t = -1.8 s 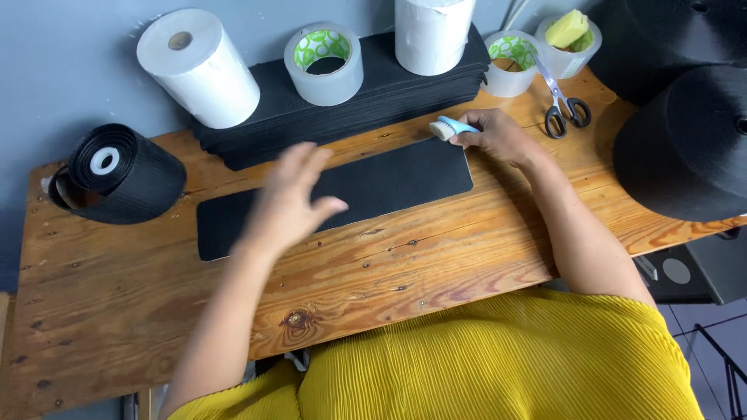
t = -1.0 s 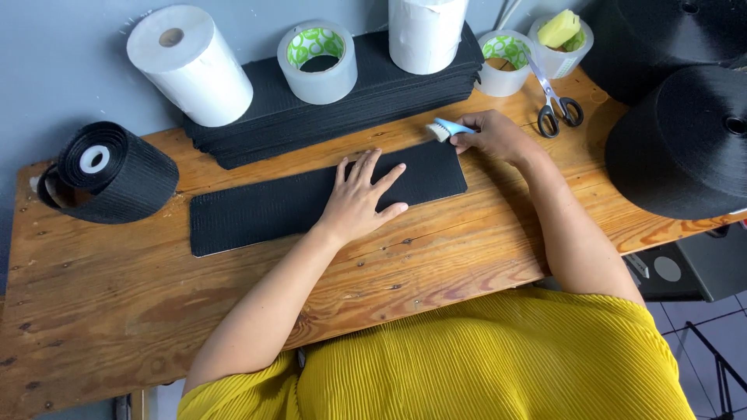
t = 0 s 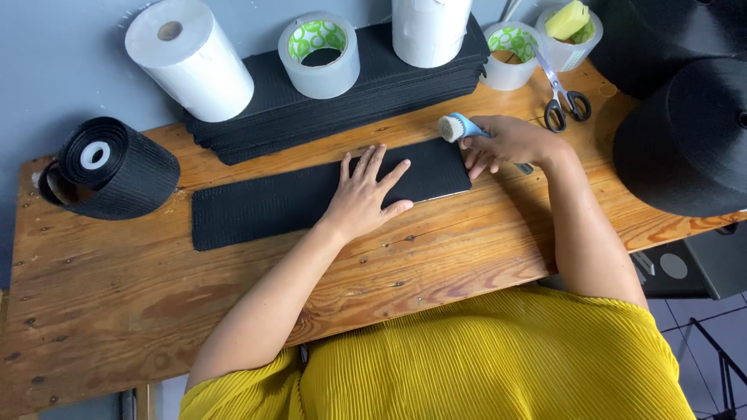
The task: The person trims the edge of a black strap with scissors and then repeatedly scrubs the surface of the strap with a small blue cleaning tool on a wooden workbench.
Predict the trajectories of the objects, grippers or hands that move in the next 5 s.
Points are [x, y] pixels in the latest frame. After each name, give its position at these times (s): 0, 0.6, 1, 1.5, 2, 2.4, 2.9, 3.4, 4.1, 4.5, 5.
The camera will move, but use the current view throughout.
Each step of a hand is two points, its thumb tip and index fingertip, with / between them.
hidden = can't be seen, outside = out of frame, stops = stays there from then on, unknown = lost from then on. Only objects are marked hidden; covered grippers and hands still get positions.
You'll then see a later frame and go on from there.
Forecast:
small blue brush: [482, 139] [478, 130] [491, 117] [465, 127] [459, 145] [460, 145] [447, 135] [443, 135] [439, 140] [449, 133] [493, 107]
right hand: [470, 142]/[460, 149] [462, 128]/[458, 124] [476, 121]/[474, 109] [452, 134]/[448, 117] [441, 154]/[439, 141] [444, 151]/[440, 140] [430, 141]/[427, 128] [428, 144]/[427, 129] [423, 148]/[421, 133] [434, 138]/[433, 125] [479, 111]/[481, 99]

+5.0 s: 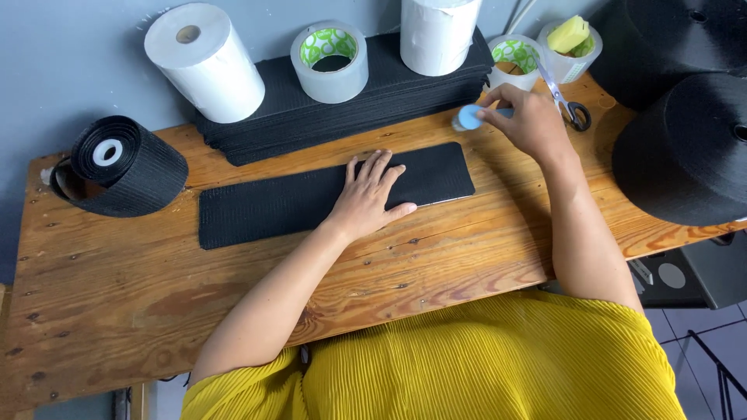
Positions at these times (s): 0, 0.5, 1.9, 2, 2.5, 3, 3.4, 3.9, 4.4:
small blue brush: [497, 114] [468, 136] [480, 128] [483, 129] [502, 118] [496, 119] [516, 122] [523, 115] [523, 115]
right hand: [484, 118]/[485, 106] [454, 143]/[450, 132] [458, 129]/[460, 122] [459, 131]/[464, 121] [483, 115]/[490, 111] [472, 121]/[476, 96] [477, 123]/[475, 118] [465, 140]/[462, 139] [457, 142]/[451, 143]

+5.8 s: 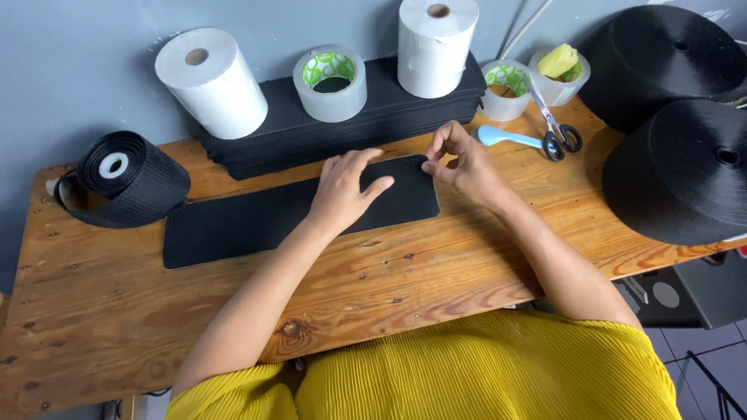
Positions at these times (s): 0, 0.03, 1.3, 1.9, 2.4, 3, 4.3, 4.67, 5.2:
black rectangular strap: [301, 213] [298, 214] [283, 220] [278, 221] stops
black-handled scissors: [551, 121] [551, 121] [551, 121] [551, 121] [551, 121] [551, 121] [555, 123] [560, 118] [460, 135]
left hand: [391, 179]/[380, 151] [394, 177]/[385, 153] [397, 175]/[395, 173] [396, 176]/[392, 176] [396, 179]/[392, 179] [396, 177]/[392, 178] [394, 176]/[388, 175] stops
right hand: [423, 167]/[434, 150] [422, 168]/[434, 152] [408, 182]/[408, 179] [409, 176]/[405, 177] [412, 167]/[407, 174] [407, 179]/[410, 171] [559, 141]/[575, 131] [562, 137]/[572, 144] [464, 164]/[458, 146]

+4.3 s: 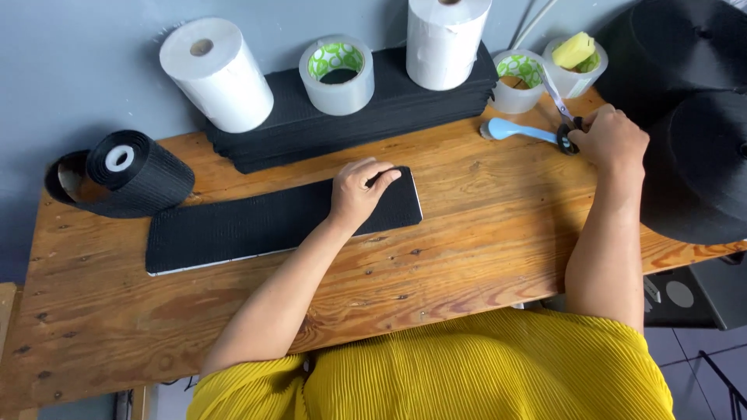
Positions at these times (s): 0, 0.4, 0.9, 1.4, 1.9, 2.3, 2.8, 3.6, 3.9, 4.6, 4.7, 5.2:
black-handled scissors: [567, 117] [572, 112] [467, 130] [440, 166] [434, 170] [433, 169] [434, 169] [439, 160] [439, 160] [442, 159] [439, 162] [432, 168]
right hand: [571, 136]/[588, 125] [574, 131]/[584, 139] [472, 159]/[466, 140] [452, 191]/[453, 166] [452, 195]/[449, 169] [454, 193]/[449, 166] [453, 191]/[449, 164] [454, 182]/[451, 159] [453, 182]/[453, 162] [459, 182]/[457, 164] [457, 183]/[454, 166] [449, 190]/[446, 165]

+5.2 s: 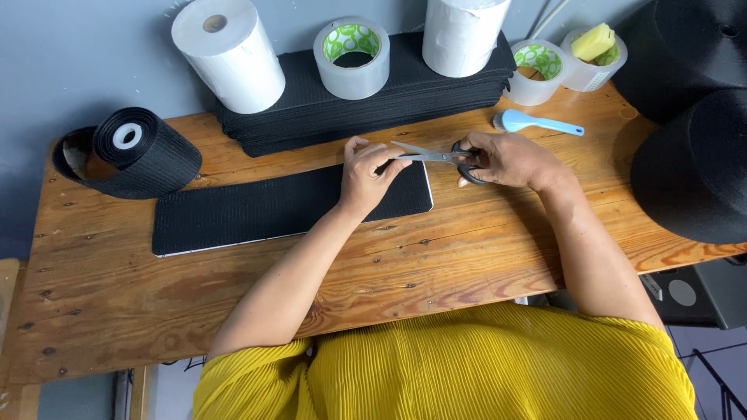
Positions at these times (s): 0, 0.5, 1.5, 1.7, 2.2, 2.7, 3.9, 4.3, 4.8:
black-handled scissors: [447, 156] [445, 155] [464, 141] [460, 147] [485, 142] stops
right hand: [462, 179]/[460, 154] [465, 177]/[459, 150] [481, 164]/[481, 147] [475, 170]/[472, 151] [512, 152]/[518, 133] [512, 145]/[514, 132] [429, 163]/[425, 166] [425, 167]/[424, 167] [425, 168]/[427, 166]

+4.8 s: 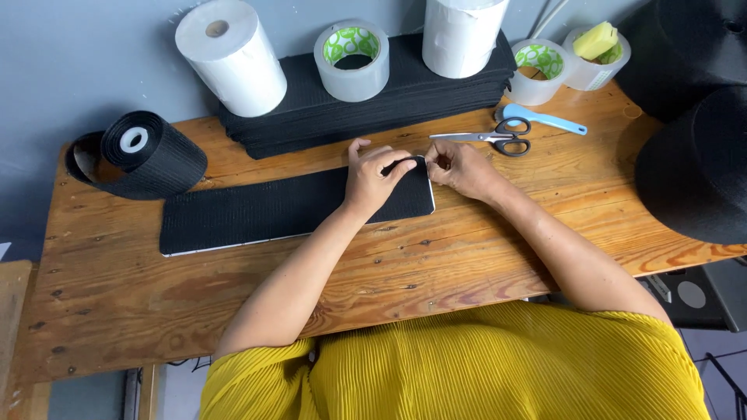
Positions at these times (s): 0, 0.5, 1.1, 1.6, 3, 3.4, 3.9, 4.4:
black rectangular strap: [298, 207] [298, 207] [363, 198] [352, 167] [351, 172] [350, 172] [349, 170] [324, 175]
left hand: [415, 160]/[410, 155] [414, 161]/[412, 154] [312, 195]/[308, 186] [246, 182]/[237, 175] [229, 206]/[220, 202] [224, 210]/[208, 211] [222, 207]/[202, 218] [201, 212]/[183, 222]
right hand: [426, 170]/[428, 167] [423, 178]/[427, 174] [480, 143]/[483, 141] [497, 125]/[499, 124] [492, 146]/[490, 141] [495, 149]/[491, 144] [492, 143]/[496, 151] [471, 155]/[479, 161]

